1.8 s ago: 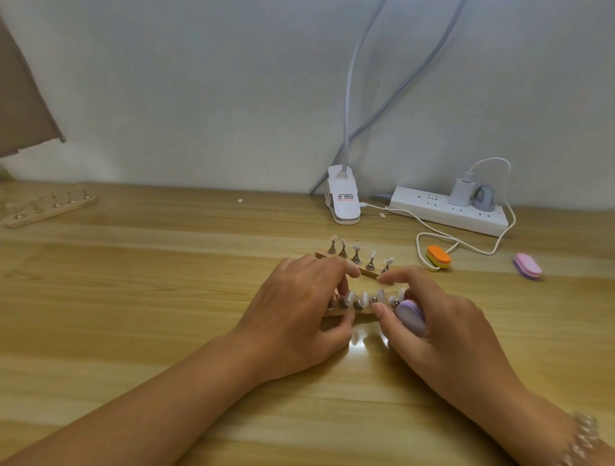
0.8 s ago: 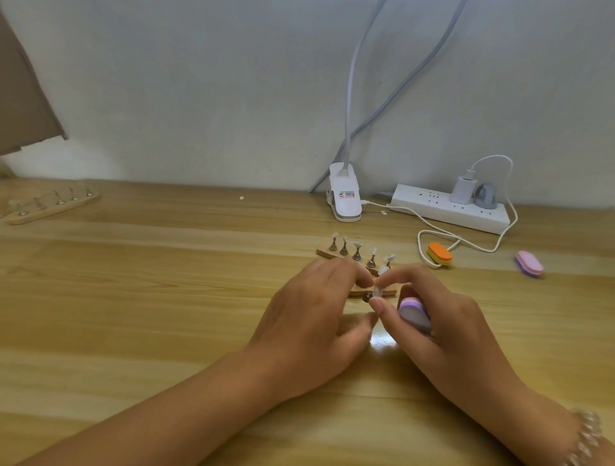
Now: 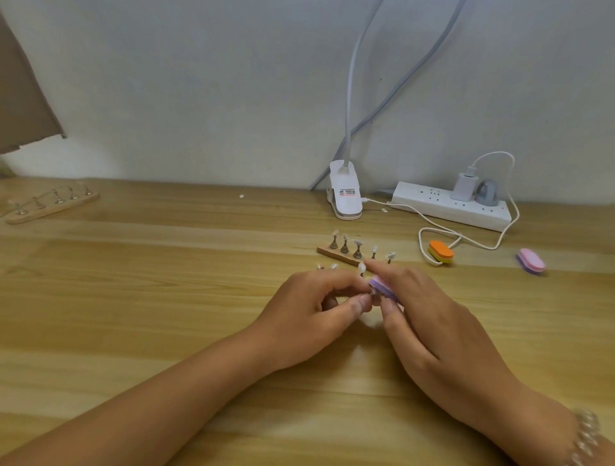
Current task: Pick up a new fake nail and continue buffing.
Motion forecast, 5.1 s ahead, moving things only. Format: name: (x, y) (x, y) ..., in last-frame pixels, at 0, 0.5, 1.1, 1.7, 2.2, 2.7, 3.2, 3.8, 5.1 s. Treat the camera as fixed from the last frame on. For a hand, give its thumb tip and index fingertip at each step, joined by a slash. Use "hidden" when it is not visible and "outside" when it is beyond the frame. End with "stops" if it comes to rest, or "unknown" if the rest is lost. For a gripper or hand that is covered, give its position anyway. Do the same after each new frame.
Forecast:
pink and purple nail buffer: (383, 289) (376, 291) (369, 301) (372, 294) (379, 292) (385, 286) (370, 309) (372, 306) (377, 294)
left hand: (366, 298)/(379, 300) (357, 293)/(377, 298) (356, 293)/(378, 299) (350, 294)/(374, 298) (357, 299)/(377, 305) (360, 296)/(375, 302) (355, 298)/(373, 302) (358, 296)/(374, 303) (360, 298)/(378, 302)
right hand: (383, 306)/(357, 262) (366, 307)/(367, 276) (357, 319)/(360, 279) (362, 316)/(373, 272) (358, 307)/(388, 284) (369, 301)/(395, 278) (353, 330)/(380, 296) (354, 326)/(381, 295) (356, 311)/(384, 286)

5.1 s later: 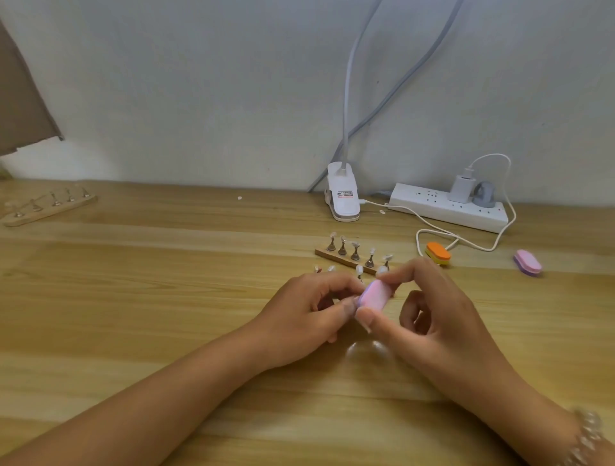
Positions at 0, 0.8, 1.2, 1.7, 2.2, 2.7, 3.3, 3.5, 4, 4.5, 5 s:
pink and purple nail buffer: (374, 296) (366, 312) (380, 289) (369, 303) (375, 296) (384, 286) (382, 289) (368, 303) (385, 289) (375, 298) (379, 291)
left hand: (357, 300)/(375, 304) (354, 296)/(367, 302) (355, 297)/(367, 303) (356, 301)/(369, 302) (356, 305)/(368, 305) (358, 301)/(369, 301) (356, 298)/(365, 300) (354, 298)/(364, 297) (362, 303)/(368, 304) (358, 303)/(373, 302) (358, 299)/(377, 298)
right hand: (353, 313)/(381, 288) (351, 335)/(374, 298) (364, 306)/(388, 283) (349, 323)/(379, 292) (359, 310)/(386, 288) (372, 299)/(394, 282) (366, 307)/(395, 288) (351, 323)/(381, 297) (371, 300)/(391, 280) (358, 314)/(381, 291) (361, 303)/(382, 282)

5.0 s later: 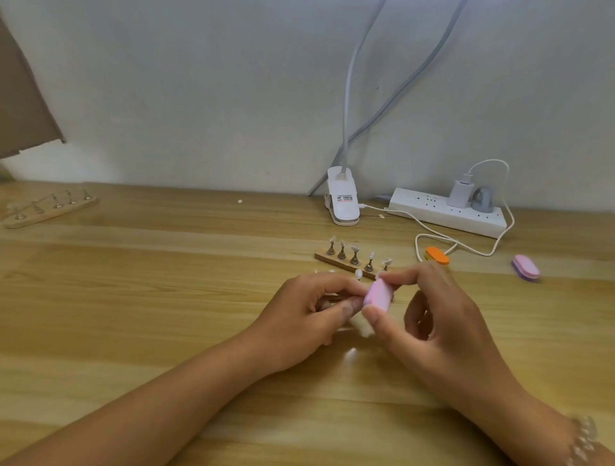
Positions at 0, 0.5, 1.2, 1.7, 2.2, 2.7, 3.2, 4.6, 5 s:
right hand: (360, 307)/(381, 287) (364, 308)/(388, 288) (360, 322)/(381, 296) (358, 317)/(380, 292) (361, 309)/(380, 282) (370, 302)/(390, 279) (351, 324)/(381, 295) (361, 305)/(374, 290) (353, 320)/(370, 294)

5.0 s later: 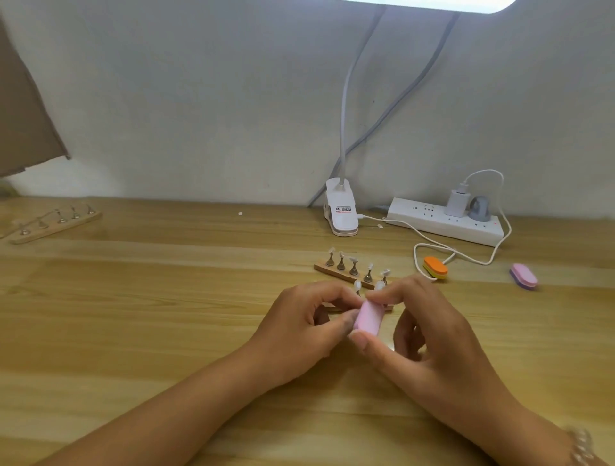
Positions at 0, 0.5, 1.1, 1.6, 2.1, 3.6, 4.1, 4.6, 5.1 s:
pink and purple nail buffer: (369, 317) (380, 304) (380, 301) (378, 302) (370, 314) (425, 325) (416, 330) (408, 338) (412, 334)
wooden nail stand holder: (341, 309) (341, 309) (341, 309) (341, 309) (341, 309) (350, 309) (362, 325) (355, 331) (351, 312)
fake nail on metal stand: hidden hidden (366, 301) hidden hidden (376, 304) (399, 308) (390, 316) (390, 288)
fake nail on metal stand: hidden hidden hidden hidden hidden (329, 294) (354, 311) (363, 318) (367, 316)
left hand: (355, 313)/(369, 312) (359, 314)/(366, 312) (358, 306)/(370, 311) (358, 311)/(371, 314) (354, 311)/(367, 310) (347, 299)/(339, 267) (358, 328)/(358, 293) (367, 334)/(364, 300) (354, 319)/(353, 283)
right hand: (352, 332)/(368, 306) (363, 316)/(384, 298) (364, 314)/(384, 297) (366, 313)/(383, 298) (354, 325)/(376, 306) (377, 316)/(382, 305) (371, 324)/(376, 312) (364, 338)/(363, 319) (361, 324)/(368, 314)

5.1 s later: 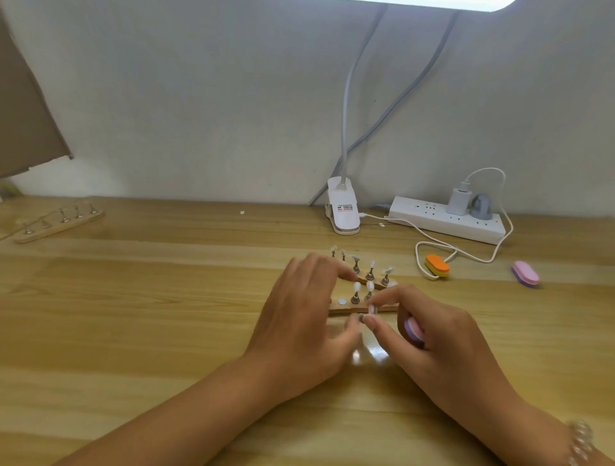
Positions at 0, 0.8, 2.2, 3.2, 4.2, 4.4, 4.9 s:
pink and purple nail buffer: (414, 331) (388, 311) (386, 294) (392, 287) (379, 297) (375, 305) (385, 291)
wooden nail stand holder: (354, 309) hidden hidden (399, 309) stops
fake nail on metal stand: (369, 313) hidden hidden (372, 299) stops
left hand: (357, 316)/(355, 281) (372, 324)/(381, 325) (377, 315)/(381, 317) (364, 301)/(375, 312) (361, 298)/(365, 316) stops
right hand: (363, 321)/(370, 311) (379, 310)/(364, 304) (374, 303)/(370, 284) (385, 295)/(376, 272) (371, 309)/(369, 282) (366, 320)/(365, 286) (376, 303)/(375, 282)

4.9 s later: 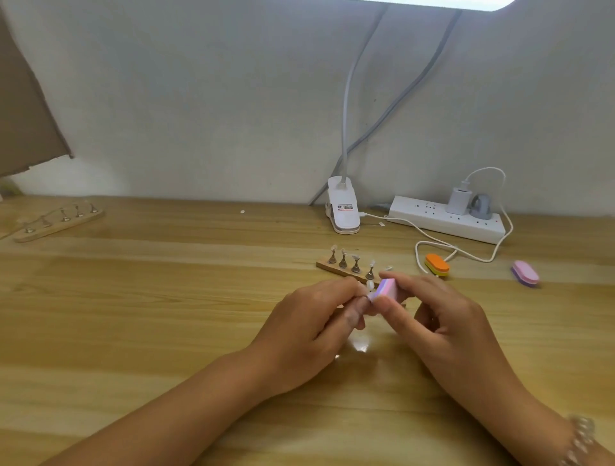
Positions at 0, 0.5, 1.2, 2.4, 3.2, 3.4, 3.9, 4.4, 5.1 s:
pink and purple nail buffer: (385, 290) (376, 306) (387, 295) (379, 304) (380, 297) (386, 290) (376, 299) (368, 310) (375, 299)
left hand: (364, 298)/(367, 317) (359, 304)/(371, 302) (371, 310)/(375, 313) (362, 308)/(372, 309) (361, 305)/(371, 303) (361, 299)/(370, 300) stops
right hand: (376, 302)/(375, 281) (368, 318)/(364, 288) (377, 303)/(374, 299) (367, 316)/(367, 293) (371, 311)/(372, 276) (369, 305)/(379, 270) (360, 319)/(369, 277) (359, 329)/(361, 278) (369, 319)/(367, 270)

